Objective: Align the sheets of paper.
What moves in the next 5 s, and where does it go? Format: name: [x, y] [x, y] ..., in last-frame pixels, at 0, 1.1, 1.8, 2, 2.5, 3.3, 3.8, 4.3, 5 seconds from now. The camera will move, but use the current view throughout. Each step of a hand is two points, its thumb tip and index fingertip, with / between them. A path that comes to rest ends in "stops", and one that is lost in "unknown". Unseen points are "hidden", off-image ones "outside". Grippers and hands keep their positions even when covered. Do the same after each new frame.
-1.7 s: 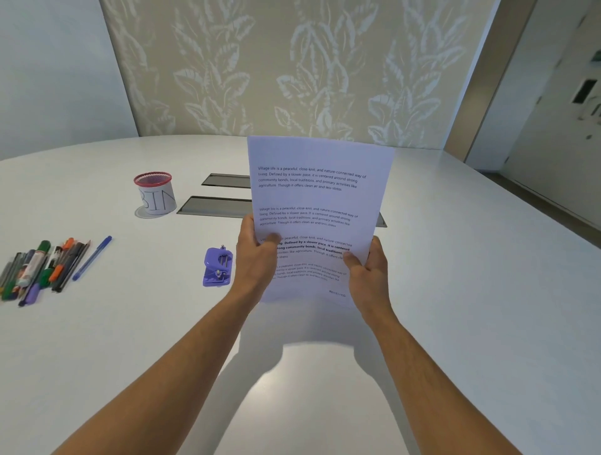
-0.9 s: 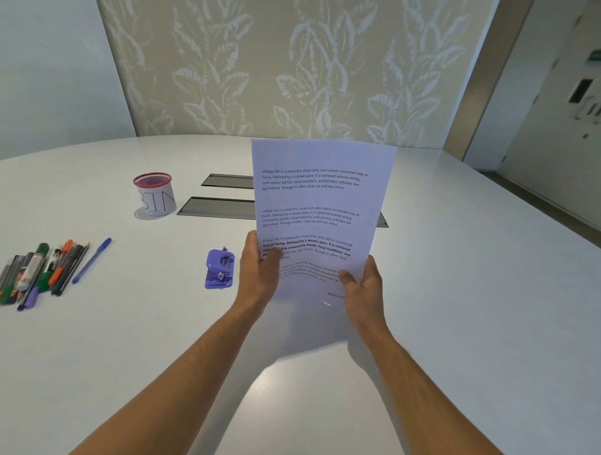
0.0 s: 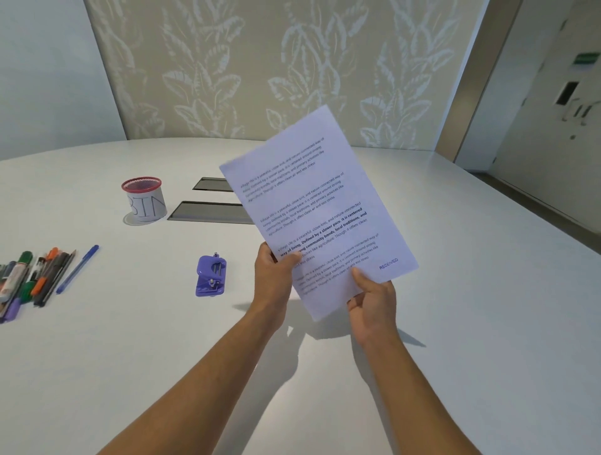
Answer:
stack of printed paper sheets: [317, 218] [324, 244] [325, 236] [324, 247] [330, 261] [352, 226] [328, 221] [321, 218] [323, 222]
left hand: [299, 255]/[290, 242] [262, 245]/[255, 234] [262, 249]/[253, 237] [263, 261]/[257, 250] [273, 257]/[269, 246] [289, 269]/[263, 247] [291, 211]/[276, 197] [273, 223]/[269, 214] [278, 243]/[277, 231]
right hand: [349, 272]/[359, 252] [380, 264]/[382, 247] [377, 270]/[379, 253] [373, 284]/[371, 267] unknown

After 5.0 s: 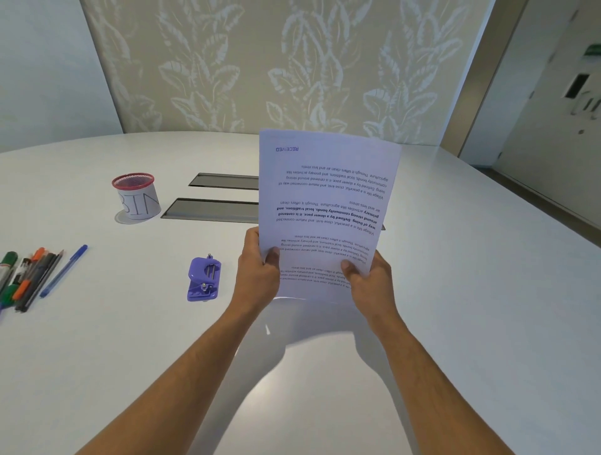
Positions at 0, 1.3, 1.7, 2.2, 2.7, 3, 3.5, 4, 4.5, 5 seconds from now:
stack of printed paper sheets: [322, 223] [338, 241] [334, 238] [328, 237] [327, 248] [332, 236] [336, 228] [318, 215] [309, 238] [307, 232]
left hand: [274, 246]/[273, 233] [250, 230]/[224, 215] [261, 226]/[247, 209] [258, 245]/[247, 231] [257, 253]/[248, 236] [267, 260]/[254, 242] [266, 269]/[240, 251] [266, 221]/[256, 208] [255, 248]/[254, 239] [255, 253]/[257, 242]
right hand: [344, 260]/[347, 246] [388, 266]/[389, 250] [391, 251]/[391, 235] [383, 261]/[385, 250] [385, 274]/[389, 263] [389, 268]/[392, 250] [366, 256]/[374, 232] [358, 228]/[358, 205] [341, 247]/[341, 232] [338, 254]/[335, 241]

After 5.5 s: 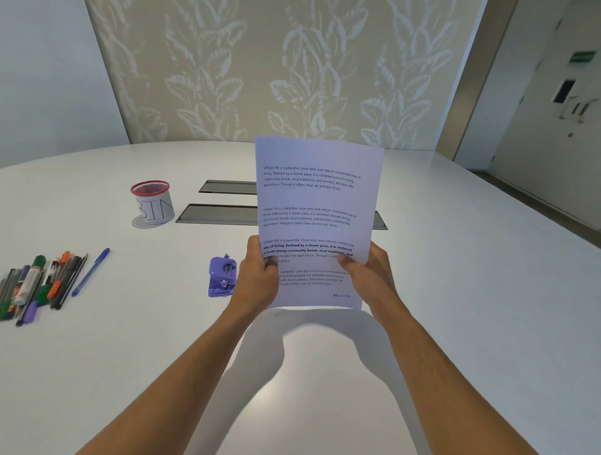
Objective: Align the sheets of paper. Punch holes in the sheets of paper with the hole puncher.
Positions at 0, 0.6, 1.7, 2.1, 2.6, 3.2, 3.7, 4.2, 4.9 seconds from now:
stack of printed paper sheets: [316, 227] [309, 260] [309, 287] [304, 287] stops
purple hole puncher: [223, 276] [223, 276] [252, 284] [255, 284] [259, 285] stops
left hand: [270, 255]/[272, 244] [231, 246]/[225, 246] [253, 276]/[242, 268] [256, 276]/[245, 268] [262, 273]/[249, 269] [254, 251]/[244, 255] [265, 257]/[266, 246] [254, 256]/[250, 245] [251, 260]/[247, 248]
right hand: [342, 255]/[340, 242] [344, 264]/[341, 254] [345, 285]/[342, 278] [340, 287]/[337, 280] [336, 285]/[331, 279] [338, 280]/[331, 278] stops

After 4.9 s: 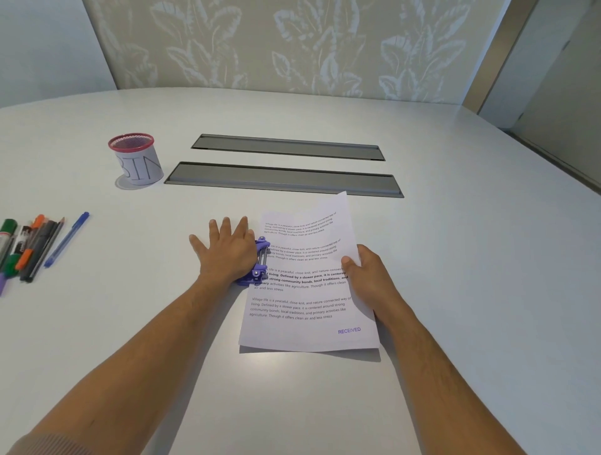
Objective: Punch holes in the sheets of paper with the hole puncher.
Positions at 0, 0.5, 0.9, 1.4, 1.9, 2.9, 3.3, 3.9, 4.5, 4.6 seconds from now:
stack of printed paper sheets: [304, 267] [303, 265] [304, 265] [325, 259] [345, 232] [379, 220] [386, 231] [387, 244] [406, 197] [403, 204]
left hand: [246, 231]/[242, 215] [246, 232]/[244, 219] [251, 230]/[245, 225] [255, 216]/[250, 242] [295, 200]/[274, 182] [329, 243]/[318, 214] [339, 242]/[318, 211] [354, 173]/[346, 127] [326, 167]/[313, 149] [325, 170]/[315, 152]
right hand: [346, 257]/[338, 252] [345, 256]/[339, 252] [346, 256]/[338, 251] [370, 256]/[360, 250] [394, 235]/[386, 226] [419, 261]/[425, 248] [439, 263]/[445, 247] [455, 243]/[451, 231] [492, 237]/[493, 213] [480, 233]/[487, 211]

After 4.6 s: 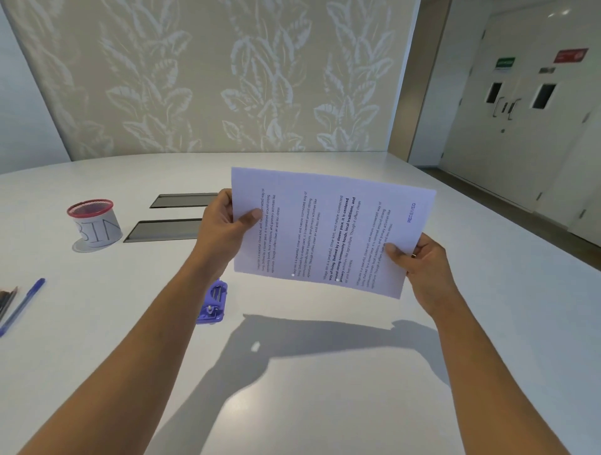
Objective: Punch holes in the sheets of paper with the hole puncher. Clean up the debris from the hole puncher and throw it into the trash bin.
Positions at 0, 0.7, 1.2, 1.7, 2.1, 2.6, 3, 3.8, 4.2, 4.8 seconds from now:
stack of printed paper sheets: [326, 232] [319, 247] [323, 252] [325, 232] [311, 248] [327, 269] [344, 272] [338, 266] stops
left hand: [262, 213]/[254, 200] [257, 256]/[250, 242] [252, 250]/[239, 240] [297, 264]/[283, 258] [286, 265]/[281, 249] [294, 265]/[290, 262] [306, 280]/[298, 274] [303, 278]/[305, 274] [305, 276]/[301, 275] [211, 264]/[207, 263]
right hand: [385, 247]/[388, 230] [368, 274]/[371, 262] [372, 281]/[373, 269] [358, 278]/[362, 265] [373, 273]/[378, 262] [390, 285]/[390, 274] [394, 288]/[396, 277] [390, 282]/[392, 275] [383, 270]/[393, 269] [253, 281]/[260, 271]

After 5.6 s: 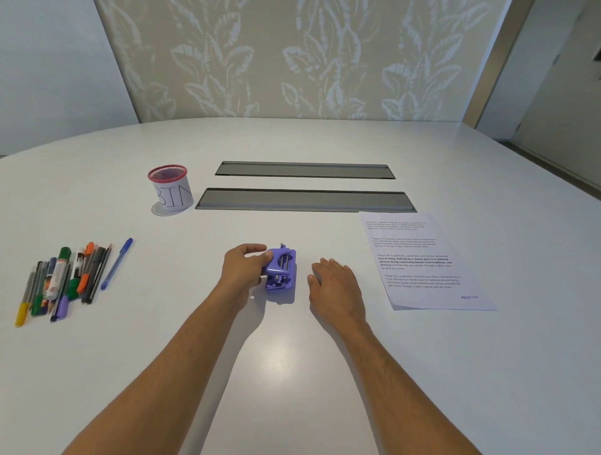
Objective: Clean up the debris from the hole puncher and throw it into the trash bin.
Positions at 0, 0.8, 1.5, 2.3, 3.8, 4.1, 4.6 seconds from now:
purple hole puncher: [280, 269] [246, 274] [251, 267] stops
left hand: [268, 253]/[264, 248] [241, 257]/[233, 252] [288, 253]/[288, 246] [285, 261]/[283, 262] [337, 266]/[342, 263] [332, 257]/[336, 257] [280, 260]/[284, 258]
right hand: [314, 276]/[315, 267] [315, 278]/[318, 282] [320, 267]/[321, 257] [367, 244]/[328, 244] [365, 247]/[324, 246] [364, 245]/[324, 245] [363, 242]/[323, 244]

